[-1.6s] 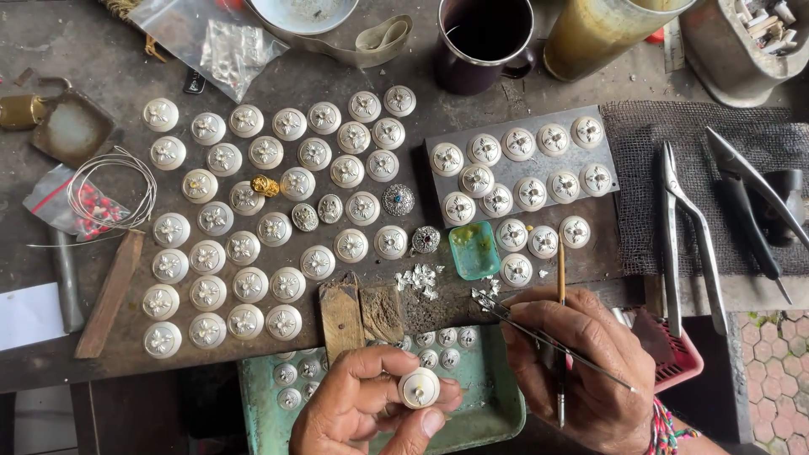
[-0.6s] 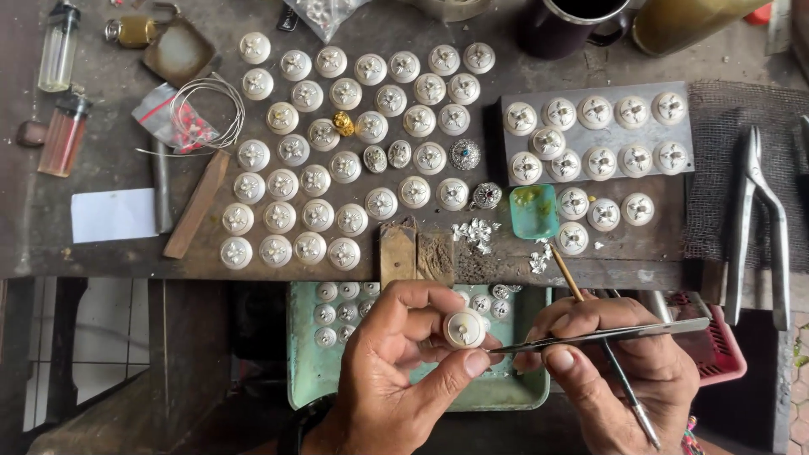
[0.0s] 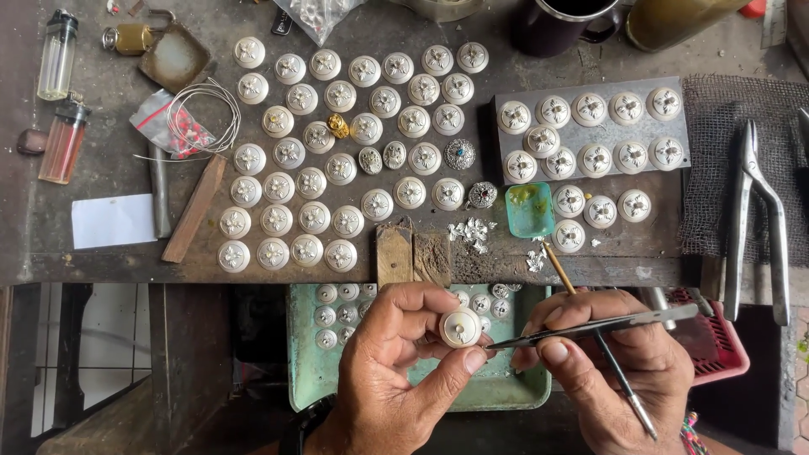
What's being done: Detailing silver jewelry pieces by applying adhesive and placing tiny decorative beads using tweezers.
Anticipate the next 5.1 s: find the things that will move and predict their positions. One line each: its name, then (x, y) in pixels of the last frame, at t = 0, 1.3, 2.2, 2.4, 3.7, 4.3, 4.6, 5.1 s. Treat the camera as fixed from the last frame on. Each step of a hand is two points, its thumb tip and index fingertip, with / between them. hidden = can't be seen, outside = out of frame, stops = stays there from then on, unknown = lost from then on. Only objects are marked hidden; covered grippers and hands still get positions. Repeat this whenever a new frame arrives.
round domed silver jewelry piece: (460, 329) (484, 346) (480, 344) stops
long metal tweezers: (592, 329) (588, 313) (602, 333) (597, 335) (603, 338) (600, 336) (600, 341) (601, 342)
left hand: (480, 355)/(453, 308) (493, 373)/(484, 328) (492, 371)/(478, 326) stops
right hand: (545, 346)/(558, 331) (554, 334)/(558, 314) (553, 349)/(568, 325) (549, 350)/(564, 331) (550, 348)/(572, 326) (546, 347)/(569, 325) (547, 349)/(568, 331) (549, 353)/(567, 334)

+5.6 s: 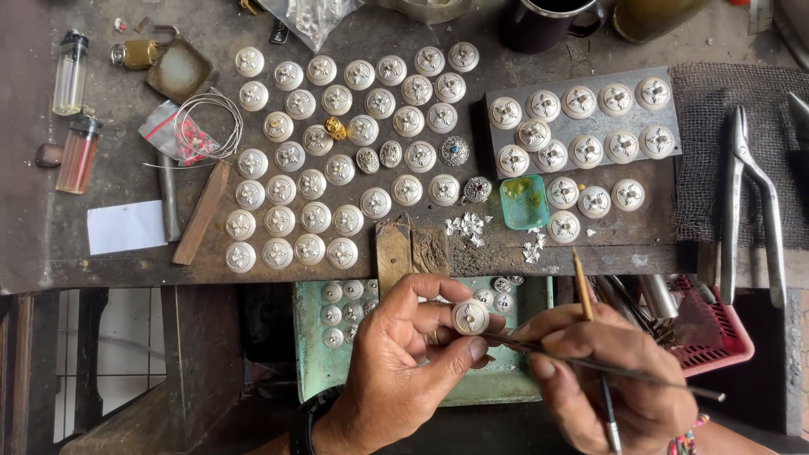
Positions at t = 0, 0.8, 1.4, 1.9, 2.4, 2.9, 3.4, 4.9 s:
round domed silver jewelry piece: (470, 317) (470, 320) (473, 325) (474, 328) (478, 326) (456, 317) stops
long metal tweezers: (604, 367) (586, 373) (606, 351) (591, 326) (599, 304) (583, 309) (584, 309) outside
thin glue brush with wooden tip: (597, 351) (581, 356) (601, 340) (594, 330) (607, 318) (592, 323) (592, 322) outside
left hand: (485, 344)/(468, 299) (485, 347)/(466, 300) (485, 349)/(472, 307) (485, 349)/(477, 313) (488, 349)/(477, 309) (476, 341)/(451, 298) stops
right hand: (543, 357)/(560, 346) (526, 361)/(542, 351) (546, 351)/(555, 342) (543, 338)/(558, 317) (559, 324)/(567, 310) (547, 331)/(554, 317) (546, 331)/(554, 317) outside

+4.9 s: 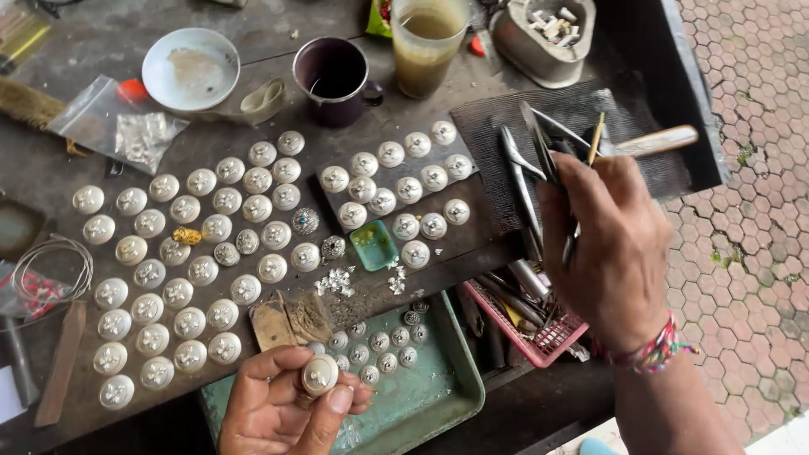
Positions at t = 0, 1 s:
long metal tweezers: (579, 139) (610, 146)
thin glue brush with wooden tip: (584, 183) (650, 165)
right hand: (549, 188)/(550, 163) (643, 183)/(628, 160)

